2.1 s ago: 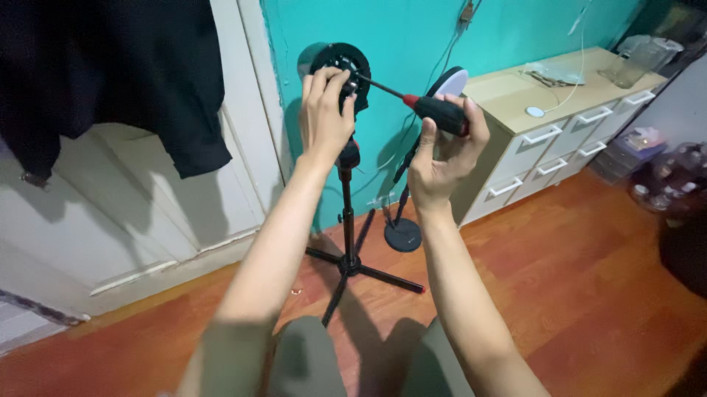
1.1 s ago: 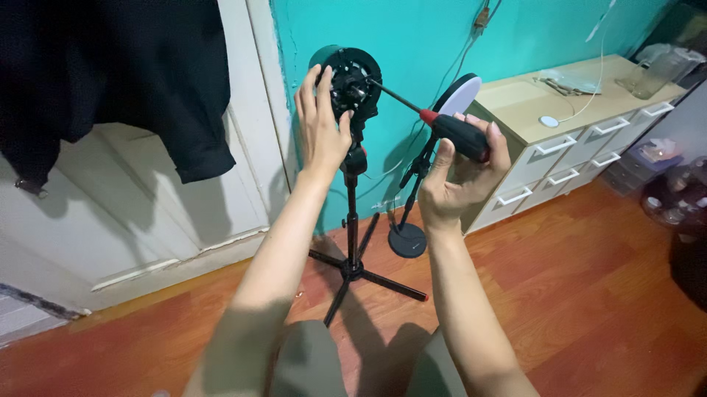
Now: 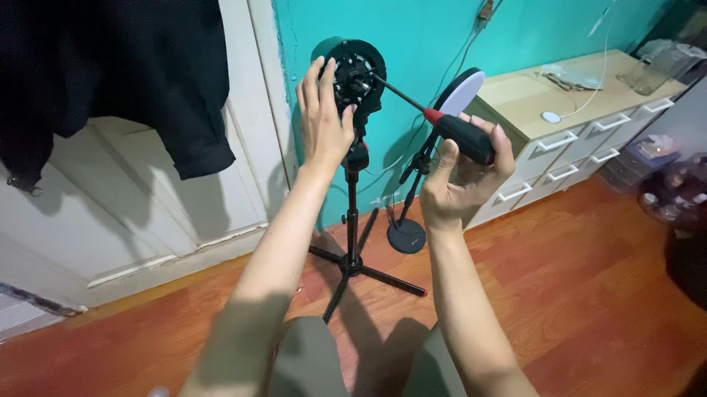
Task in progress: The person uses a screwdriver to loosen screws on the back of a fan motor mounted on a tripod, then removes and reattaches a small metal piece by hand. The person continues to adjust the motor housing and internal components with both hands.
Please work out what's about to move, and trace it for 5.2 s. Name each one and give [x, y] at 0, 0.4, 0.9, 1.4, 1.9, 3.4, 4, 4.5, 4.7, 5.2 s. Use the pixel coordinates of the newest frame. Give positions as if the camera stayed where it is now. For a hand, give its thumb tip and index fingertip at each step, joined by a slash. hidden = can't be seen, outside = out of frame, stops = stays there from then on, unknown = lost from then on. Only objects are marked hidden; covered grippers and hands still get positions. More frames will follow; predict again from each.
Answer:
red and black screwdriver: [435, 117] [427, 108] [433, 100] [433, 105] [427, 101] [428, 92] [436, 88] [433, 89] [432, 87] [425, 90]
left hand: [350, 107]/[332, 61] [353, 107]/[332, 61] [352, 107]/[334, 63] [367, 110]/[339, 58] [371, 107]/[338, 68] [384, 123]/[350, 121] [376, 113]/[327, 87] stops
right hand: [446, 142]/[495, 130] [430, 128]/[487, 113] [441, 114]/[500, 92] [440, 122]/[506, 100] [432, 124]/[476, 101] [427, 108]/[476, 85] [437, 103]/[484, 85] [416, 109]/[475, 98] [415, 109]/[470, 96] [420, 110]/[451, 102]

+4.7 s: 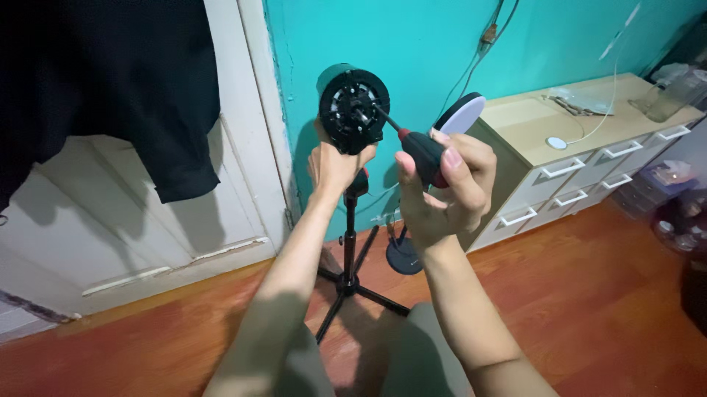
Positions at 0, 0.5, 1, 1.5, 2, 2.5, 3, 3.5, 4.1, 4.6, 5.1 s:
red and black screwdriver: [410, 140] [402, 143] [410, 149] [406, 157] [404, 139] [403, 147] [403, 141] [410, 148] [409, 142] [411, 133] [415, 140]
black fan motor on a stand: [353, 106] [347, 107] [349, 111] [346, 113] [339, 110] [333, 113] stops
left hand: [376, 143]/[323, 117] [371, 143]/[321, 118] [372, 146]/[322, 122] [373, 147]/[322, 122] [364, 145]/[311, 120] [356, 155]/[340, 154] [385, 131]/[410, 139] [396, 141]/[417, 128] [396, 128]/[426, 130] [394, 131]/[422, 136] [389, 130]/[415, 132]
right hand: [394, 160]/[449, 156] [399, 162]/[429, 159] [421, 167]/[459, 156] [407, 183]/[449, 164] [424, 166]/[472, 139] [418, 168]/[475, 144] [421, 172]/[454, 142] [428, 169]/[489, 134] [422, 166]/[477, 137] [428, 165]/[478, 136] [429, 158]/[493, 138]

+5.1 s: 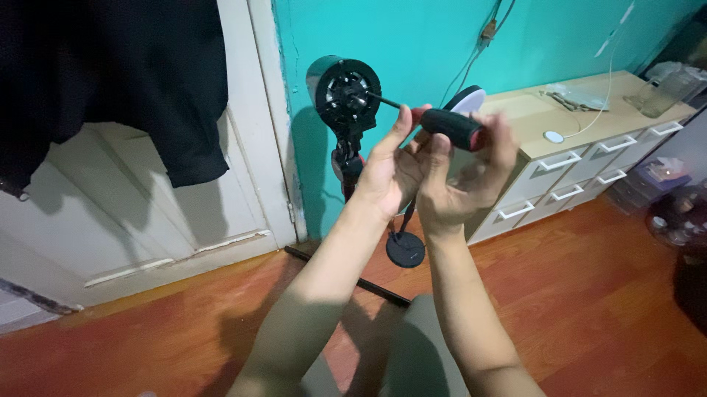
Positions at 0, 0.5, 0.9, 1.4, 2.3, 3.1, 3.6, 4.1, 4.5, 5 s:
red and black screwdriver: [425, 117] [422, 116] [426, 115] [424, 113] [425, 117] [435, 122] [419, 122] [411, 115] [404, 101] [393, 112]
left hand: [398, 110]/[423, 113] [405, 112]/[426, 111] [403, 117]/[422, 108] [401, 106]/[426, 105] [399, 114]/[419, 113] [406, 121]/[427, 108] [336, 104]/[316, 73] [337, 111]/[335, 85] [328, 111]/[318, 75] [343, 116]/[330, 104]
right hand: [441, 132]/[506, 108] [433, 141]/[481, 113] [447, 136]/[510, 108] [444, 136]/[508, 112] [438, 136]/[500, 114] [450, 142]/[526, 131] [437, 139]/[508, 122] [425, 131]/[489, 118] [418, 121]/[500, 94] [418, 134]/[460, 106]

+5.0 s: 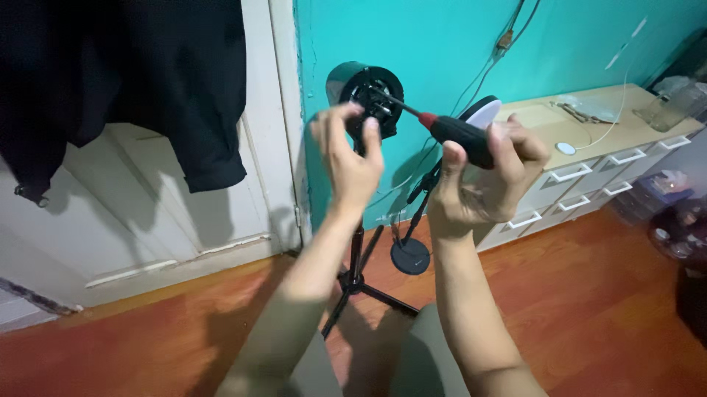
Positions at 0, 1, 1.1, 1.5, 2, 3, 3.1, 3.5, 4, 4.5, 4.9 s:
red and black screwdriver: [433, 122] [435, 128] [435, 128] [434, 132] [439, 129] [451, 163] [441, 182] [357, 228] [196, 371] outside outside
left hand: [369, 122]/[358, 109] [408, 106]/[428, 101] [410, 100]/[428, 100] [412, 102]/[434, 103] [413, 98]/[436, 98] [416, 131]/[443, 125] [405, 156]/[430, 150] [315, 218]/[339, 214] [151, 379]/[175, 369] outside outside
right hand: [455, 145]/[505, 121] [456, 150]/[511, 124] [456, 149]/[516, 122] [452, 149]/[515, 122] [451, 151]/[520, 121] [483, 198]/[515, 170] [490, 207]/[505, 188] [401, 224]/[399, 226] [238, 367]/[231, 355] outside outside

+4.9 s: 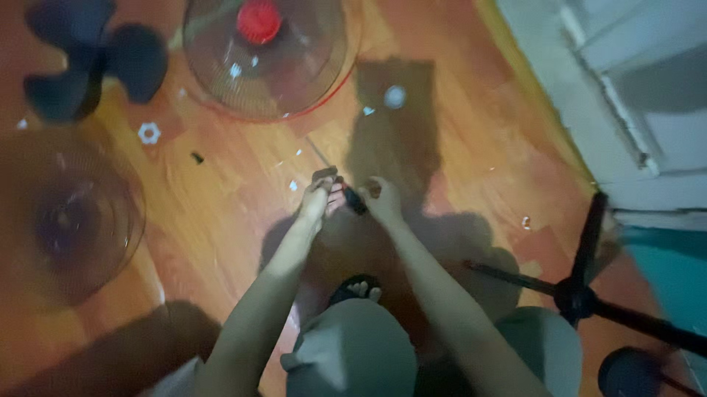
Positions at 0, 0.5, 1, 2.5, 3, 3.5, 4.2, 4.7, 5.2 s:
left hand: [330, 176]/[338, 176] [567, 143]/[581, 146] outside unknown
right hand: [359, 188]/[368, 177] [610, 189]/[612, 175] outside unknown

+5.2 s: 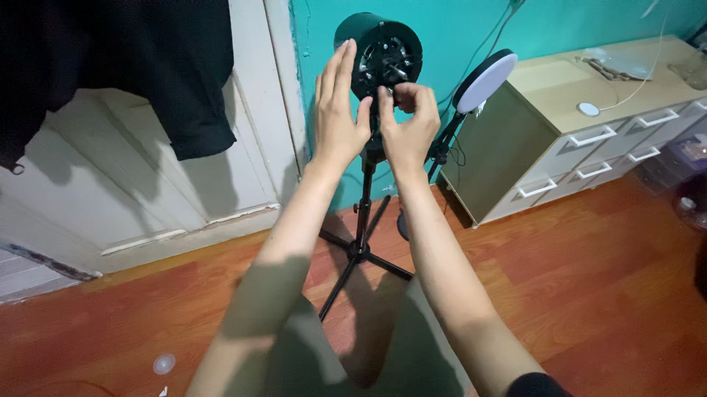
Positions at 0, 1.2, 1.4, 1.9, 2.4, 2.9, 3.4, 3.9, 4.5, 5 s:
black fan motor on a stand: [383, 55] [384, 54] [382, 53] [368, 58] [368, 58] [368, 58] [366, 54] stops
small metal screw: [390, 92] [389, 88] [391, 85] [374, 118] [351, 136] hidden hidden hidden hidden hidden
left hand: [366, 99]/[350, 44] [366, 98]/[349, 42] [366, 97]/[348, 42] [368, 131]/[372, 115] [344, 139]/[353, 140] [332, 141]/[338, 140] [326, 94]/[331, 88] [344, 87]/[345, 81] [352, 69]/[347, 65] [353, 71]/[357, 60]
right hand: [384, 90]/[398, 92] [388, 90]/[392, 91] [395, 90]/[396, 85] [385, 122]/[373, 127] [359, 136]/[354, 152] [366, 123]/[365, 125] [356, 80]/[363, 69] [355, 73]/[357, 65] [395, 61]/[397, 49] [381, 79]/[392, 45]

